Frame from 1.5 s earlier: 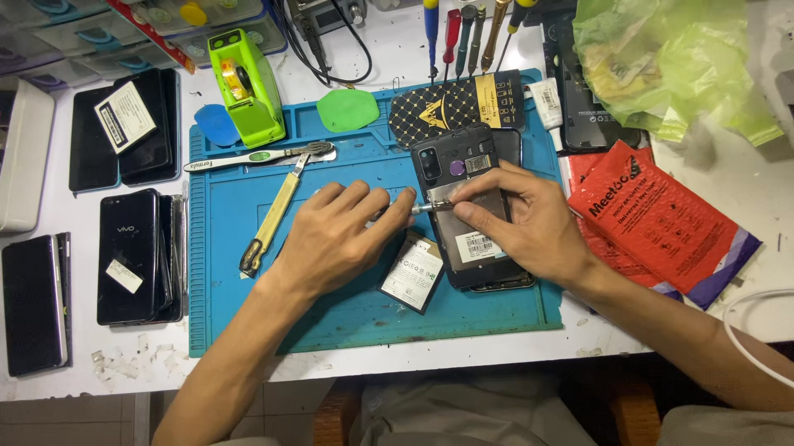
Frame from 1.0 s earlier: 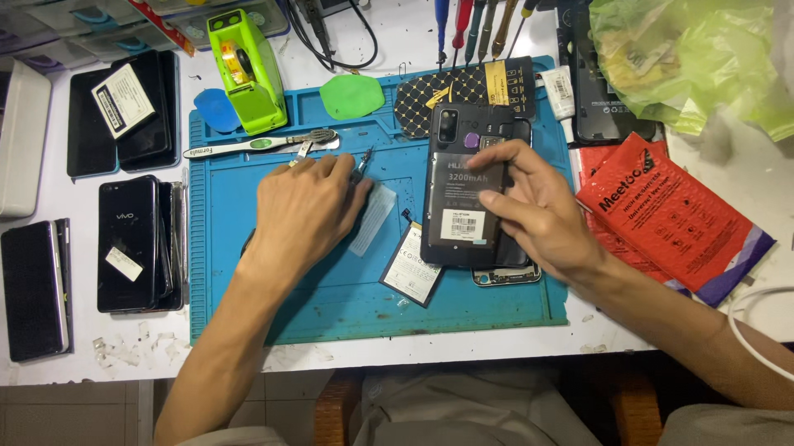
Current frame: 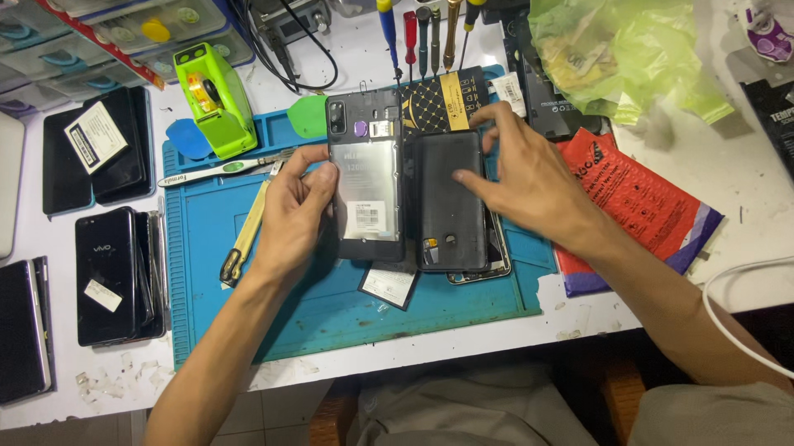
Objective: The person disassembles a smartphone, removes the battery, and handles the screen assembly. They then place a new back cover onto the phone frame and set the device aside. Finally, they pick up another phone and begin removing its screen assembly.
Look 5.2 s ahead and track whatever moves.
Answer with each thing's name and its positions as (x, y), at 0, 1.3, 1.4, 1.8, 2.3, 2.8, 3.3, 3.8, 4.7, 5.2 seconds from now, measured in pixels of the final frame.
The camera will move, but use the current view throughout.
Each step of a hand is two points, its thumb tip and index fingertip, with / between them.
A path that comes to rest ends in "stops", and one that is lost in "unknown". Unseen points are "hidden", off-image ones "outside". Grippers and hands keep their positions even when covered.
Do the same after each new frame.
phone with orange-labelled battery: (367, 176) (446, 234) (454, 236) (439, 225) (428, 229) (423, 259) (417, 260) (396, 207) (392, 157) (410, 140)
left hand: (332, 174)/(342, 165) (429, 280)/(430, 277) (440, 289)/(440, 281) (401, 239)/(417, 228) (387, 215)/(398, 203) (378, 216)/(386, 244) (376, 220)/(381, 247) (352, 202)/(373, 188) (378, 211)/(375, 226) (400, 227)/(394, 235)
right hand: (458, 182)/(477, 129) (453, 183)/(438, 166) (450, 184)/(435, 160) (451, 175)/(436, 146) (451, 185)/(434, 161) (436, 215)/(405, 196) (428, 219)/(400, 197) (417, 224)/(395, 209) (433, 213)/(416, 196) (437, 204)/(426, 180)

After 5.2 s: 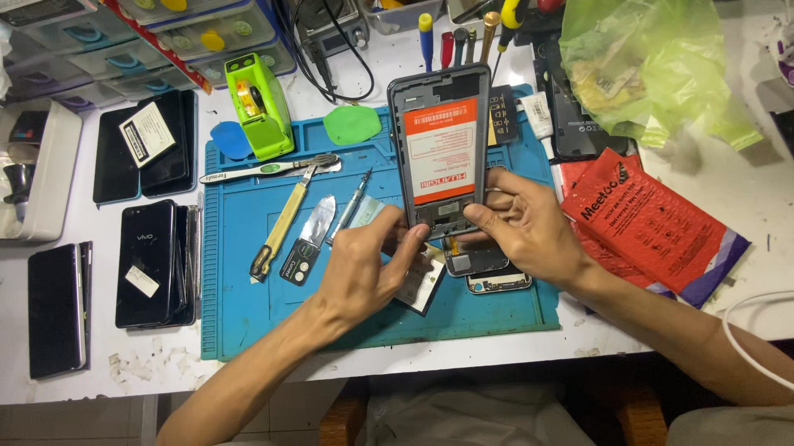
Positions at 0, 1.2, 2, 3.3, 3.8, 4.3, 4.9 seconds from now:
phone with orange-labelled battery: (442, 151) (334, 132) (120, 259) (140, 160) stops
phone chassis with orange flex strips: (473, 251) (461, 221) (471, 211) (474, 219) (467, 220) (463, 211) (454, 225)
left hand: (425, 233)/(419, 241) (285, 162)/(307, 170) (84, 281)/(116, 291) (376, 195)/(362, 209) (436, 221)/(444, 194) (429, 223)/(427, 167) (422, 224)/(416, 167)
right hand: (463, 213)/(453, 191) (475, 210)/(469, 190) (478, 190)/(483, 176) (488, 191)/(489, 184) (489, 194)/(488, 169) (488, 188)/(493, 148) (482, 194)/(461, 174)

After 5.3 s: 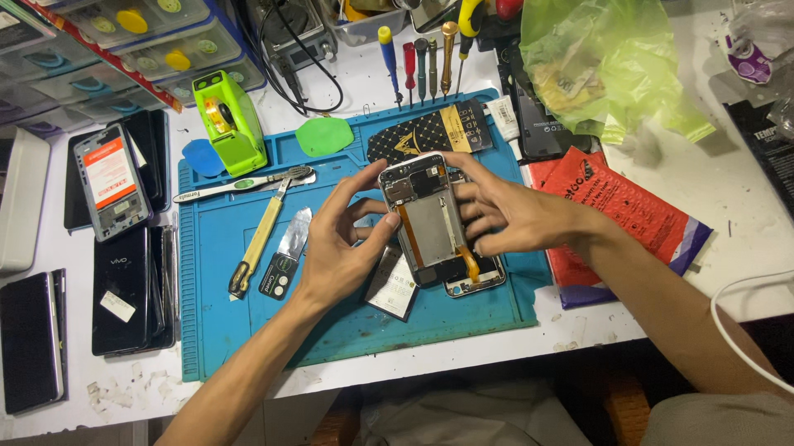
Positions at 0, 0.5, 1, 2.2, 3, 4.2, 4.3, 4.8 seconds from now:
phone chassis with orange flex strips: (426, 221) (427, 226) (427, 226) (422, 227) (451, 234) (437, 234) (439, 237) (439, 240)
silver precision screwdriver: hidden hidden hidden hidden (333, 205) (391, 217) (389, 217) (341, 209)
left hand: (390, 222)/(380, 167) (394, 228)/(385, 174) (393, 228)/(386, 174) (393, 225)/(389, 171) (328, 221)/(320, 219) (385, 223)/(387, 217) (385, 226)/(386, 219) (344, 225)/(333, 224)
right hand: (477, 260)/(431, 171) (443, 223)/(434, 188) (441, 208)/(430, 187) (442, 208)/(429, 189) (459, 202)/(466, 193) (431, 226)/(419, 202) stops

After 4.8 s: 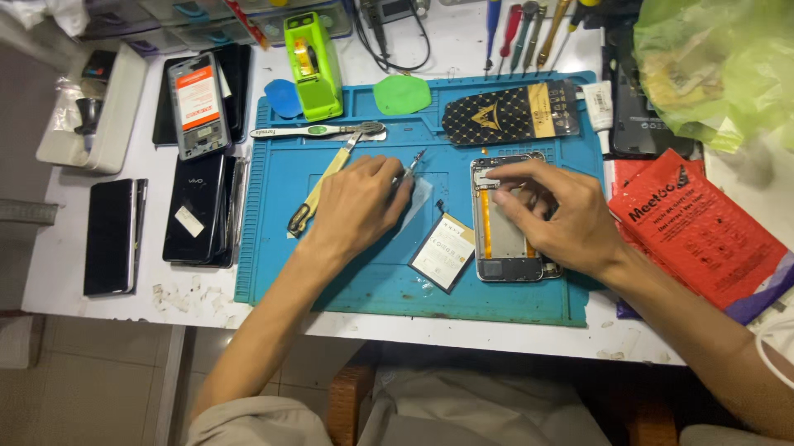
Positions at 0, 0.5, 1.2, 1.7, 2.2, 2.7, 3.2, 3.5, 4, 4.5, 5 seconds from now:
phone chassis with orange flex strips: (507, 218) (496, 223) (501, 224) (509, 196) stops
silver precision screwdriver: (407, 171) (404, 198) stops
black Vivo phone: (195, 208) (195, 208) (191, 205) (398, 228) (520, 177) (546, 173) (549, 170) (552, 186) (553, 181) (555, 180) (548, 185)
flat metal pry tool with black grip: (342, 204) (342, 204) (342, 204) (342, 204) (342, 204) (342, 204) (359, 142) (501, 239) (499, 243) (498, 242) (490, 252)
left hand: (408, 187)/(397, 184) (286, 217)/(272, 195) (225, 218)/(163, 229) (362, 235)/(371, 231) (425, 167)/(394, 180) (361, 205)/(322, 197) (359, 167)/(342, 174) (531, 249)/(532, 252) (523, 251)/(512, 271) (513, 251)/(505, 271) (507, 255)/(508, 272)
right hand: (502, 202)/(494, 179) (506, 192)/(499, 184) (512, 195)/(506, 190) (512, 195)/(481, 211) (555, 151)/(478, 182) (588, 144)/(512, 185) (562, 175)/(518, 142) (577, 213)/(522, 146) (569, 217)/(526, 147) (538, 221)/(554, 137) (515, 227)/(545, 143)

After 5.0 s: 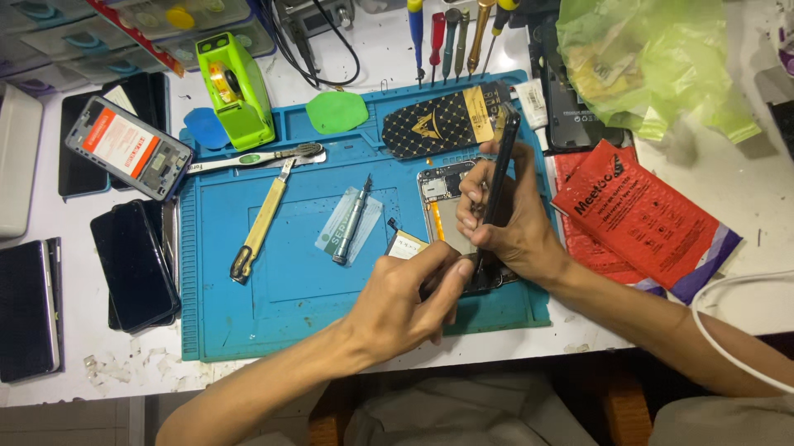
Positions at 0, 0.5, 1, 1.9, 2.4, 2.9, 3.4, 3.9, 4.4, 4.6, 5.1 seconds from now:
black Vivo phone: (494, 193) (454, 228) (443, 225) (461, 240) stops
flat metal pry tool with black grip: (444, 275) (429, 267) (378, 261) (361, 216) (371, 224) (378, 215) (371, 222) (368, 214) (353, 230) stops
left hand: (463, 275)/(466, 291) (457, 263)/(461, 287) (394, 209)/(387, 245) (339, 201)/(359, 216) (371, 214)/(365, 226) (381, 221)/(386, 230) (371, 217)/(380, 227) (360, 217)/(373, 222) (364, 221)/(371, 228) (360, 219)/(368, 227) (360, 221)/(363, 227)
right hand: (467, 245)/(485, 151) (488, 267)/(453, 164) (455, 295)/(425, 184) (483, 265)/(416, 214) (478, 261)/(412, 235) (498, 252)/(414, 216) (496, 254)/(403, 215) (494, 250)/(420, 211) (487, 262)/(417, 214) (491, 262)/(422, 216) (499, 258)/(424, 215)

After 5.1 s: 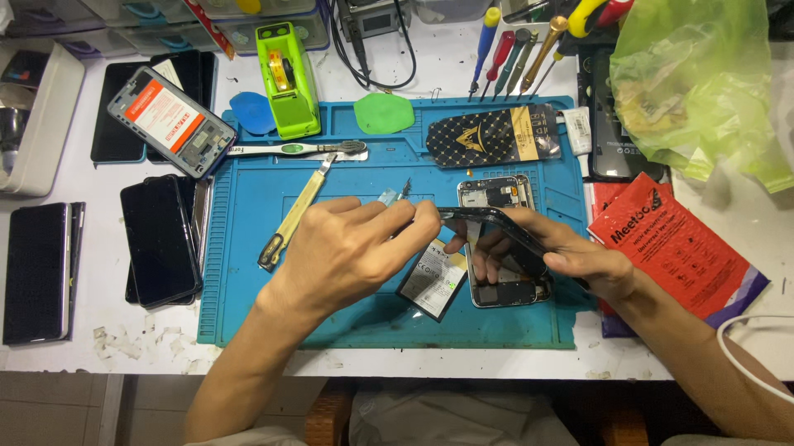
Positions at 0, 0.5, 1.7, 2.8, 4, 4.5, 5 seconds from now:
black Vivo phone: (511, 251) (510, 251) (523, 238) (533, 197) (489, 234) (492, 226) (496, 265)
flat metal pry tool with black grip: (422, 223) (424, 216) (420, 218) (468, 273) (308, 227) stops
left hand: (421, 219)/(422, 225) (421, 221)/(420, 224) (420, 195)/(423, 220) (500, 272)/(508, 271) (506, 249)/(474, 163) (496, 283)/(457, 176) (511, 314)/(466, 309)
right hand: (555, 272)/(475, 221) (556, 261)/(473, 214) (560, 230)/(480, 188) (580, 171)/(494, 171) (484, 284)/(481, 186) (617, 152)/(531, 146) (577, 153)/(595, 115)

